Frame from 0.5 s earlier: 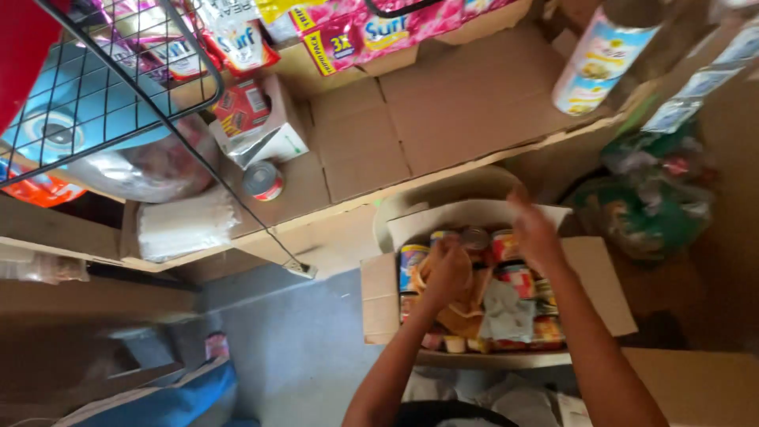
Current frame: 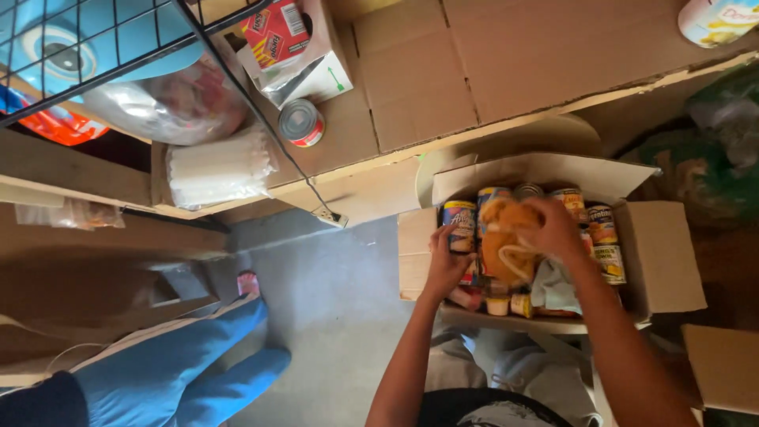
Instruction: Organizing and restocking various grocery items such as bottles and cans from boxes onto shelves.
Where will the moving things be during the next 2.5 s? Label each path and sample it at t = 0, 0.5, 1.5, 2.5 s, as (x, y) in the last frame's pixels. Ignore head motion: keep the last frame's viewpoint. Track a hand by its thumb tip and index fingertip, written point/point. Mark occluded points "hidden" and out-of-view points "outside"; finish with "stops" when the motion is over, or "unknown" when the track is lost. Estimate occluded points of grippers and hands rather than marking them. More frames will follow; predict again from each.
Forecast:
orange cloth: (509, 241) (472, 214) (613, 265) (545, 280)
blue and yellow labeled can: (459, 225) (445, 226) (524, 263) hidden
left hand: (472, 254)/(457, 225) (444, 255)/(435, 227) (506, 246)/(529, 257) (490, 256)/(513, 251)
right hand: (515, 231)/(524, 205) (462, 254)/(460, 189) (617, 277)/(640, 230) (495, 278)/(510, 248)

